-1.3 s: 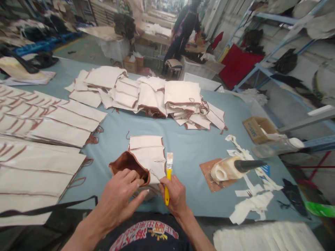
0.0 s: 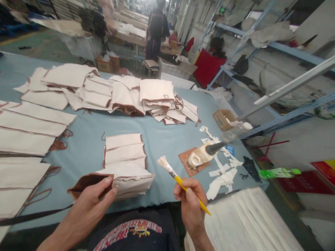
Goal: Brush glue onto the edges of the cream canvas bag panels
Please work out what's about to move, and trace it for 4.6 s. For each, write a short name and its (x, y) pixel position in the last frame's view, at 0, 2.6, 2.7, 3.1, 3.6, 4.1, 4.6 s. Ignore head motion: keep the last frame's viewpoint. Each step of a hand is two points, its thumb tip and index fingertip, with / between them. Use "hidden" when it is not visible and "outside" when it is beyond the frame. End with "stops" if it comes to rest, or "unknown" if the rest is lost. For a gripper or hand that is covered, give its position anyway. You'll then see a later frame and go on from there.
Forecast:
yellow-handled glue brush: (182, 183) (206, 169) (206, 170) (206, 167) (203, 174) (209, 179) (206, 177)
cream canvas bag with brown trim: (116, 181) hidden hidden hidden (128, 174) (126, 174) hidden
right hand: (186, 188)/(180, 188) (202, 164)/(200, 166) (202, 165)/(201, 166) (207, 163)/(203, 165) (207, 171)/(204, 171) (212, 173)/(207, 173) (205, 172)/(201, 174)

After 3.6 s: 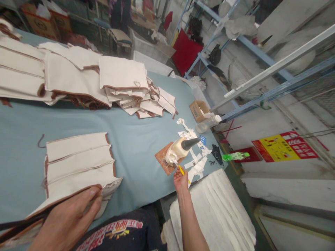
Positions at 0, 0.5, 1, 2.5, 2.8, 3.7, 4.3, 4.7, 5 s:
yellow-handled glue brush: (180, 169) (185, 174) (182, 175) hidden hidden (16, 238) hidden hidden hidden
cream canvas bag with brown trim: (80, 202) (78, 201) hidden outside outside outside outside outside outside

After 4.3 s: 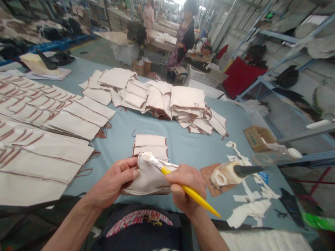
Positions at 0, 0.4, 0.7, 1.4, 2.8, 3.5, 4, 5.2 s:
yellow-handled glue brush: (175, 179) (168, 179) (148, 185) (174, 169) (171, 169) (178, 165) (167, 173) (180, 159)
cream canvas bag with brown trim: (149, 176) (148, 175) (151, 170) (141, 154) (143, 159) (143, 160) (144, 162) (155, 176)
left hand: (144, 172)/(153, 164) (142, 170)/(147, 170) (138, 171)/(142, 170) (135, 171)/(139, 180) (138, 174)/(143, 181) (139, 177)/(145, 182) (141, 178)/(148, 183) (148, 175)/(154, 173)
right hand: (174, 187)/(166, 180) (164, 188)/(155, 182) (141, 196)/(134, 187) (178, 157)/(172, 169) (170, 154)/(169, 169) (174, 154)/(174, 167) (173, 156)/(170, 168) (177, 159)/(171, 153)

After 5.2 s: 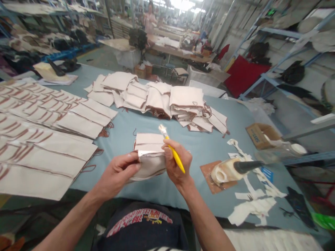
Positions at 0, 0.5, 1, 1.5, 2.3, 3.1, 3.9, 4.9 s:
yellow-handled glue brush: (172, 149) (188, 126) (183, 154) (172, 164) (175, 161) (169, 161) (167, 153) (180, 132)
cream canvas bag with brown trim: (149, 165) (162, 152) (145, 177) (141, 159) (144, 158) (144, 159) (147, 167) (155, 156)
left hand: (142, 164)/(148, 163) (141, 166)/(144, 171) (138, 174)/(141, 183) (137, 172)/(141, 182) (138, 169)/(144, 176) (142, 167)/(145, 174) (146, 157)/(151, 157) (141, 166)/(143, 173)
right hand: (169, 149)/(164, 144) (187, 120)/(177, 123) (188, 144)/(181, 153) (176, 154)/(169, 164) (177, 151)/(170, 161) (170, 148)/(168, 160) (166, 152)/(161, 155) (175, 129)/(172, 131)

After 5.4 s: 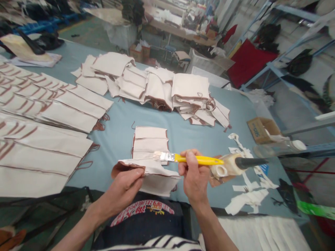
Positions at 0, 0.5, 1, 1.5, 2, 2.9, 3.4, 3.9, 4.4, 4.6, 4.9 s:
yellow-handled glue brush: (187, 159) (178, 170) (173, 172) (174, 166) (181, 166) (172, 157) (190, 144) (192, 164) (195, 179) (187, 183) (183, 183)
cream canvas bag with brown trim: (151, 176) (142, 168) (139, 168) (145, 170) (158, 178) (156, 179) (165, 167) (152, 182) (153, 166) (152, 165) (151, 163)
left hand: (142, 176)/(145, 185) (136, 176)/(142, 185) (136, 176)/(142, 185) (143, 172)/(147, 178) (156, 172)/(160, 168) (153, 172)/(160, 166) (152, 182)/(157, 184) (147, 183)/(150, 193) (142, 180)/(148, 191) (142, 179)/(147, 190) (142, 177)/(150, 185)
right hand: (189, 148)/(182, 155) (178, 162)/(172, 171) (173, 159)/(168, 170) (178, 155)/(172, 164) (175, 162)/(170, 164) (168, 153)/(164, 152) (188, 139)/(183, 141) (194, 154)/(186, 161) (194, 168)/(185, 181) (187, 167)/(180, 181) (184, 166)/(177, 180)

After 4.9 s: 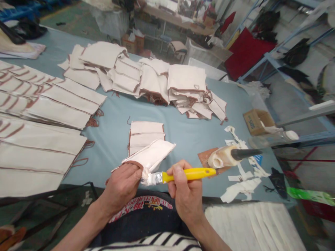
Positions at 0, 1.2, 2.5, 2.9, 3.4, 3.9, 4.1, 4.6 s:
yellow-handled glue brush: (178, 176) (176, 170) (185, 182) (179, 169) (191, 173) (206, 168) (200, 169) (188, 179)
cream canvas bag with brown trim: (147, 158) (151, 171) (159, 185) (159, 175) (160, 173) (150, 159) stops
left hand: (138, 172)/(146, 179) (151, 168)/(155, 169) (152, 176)/(160, 171) (153, 169)/(158, 163) (151, 166)/(157, 161) (143, 176)/(154, 181) (142, 179)/(152, 182) (142, 181)/(152, 181)
right hand: (179, 159)/(173, 173) (171, 164)/(165, 168) (177, 178)/(172, 182) (178, 169)/(173, 175) (183, 170)/(178, 172) (208, 157)/(199, 166) (195, 159)/(189, 169) (187, 168)/(180, 180)

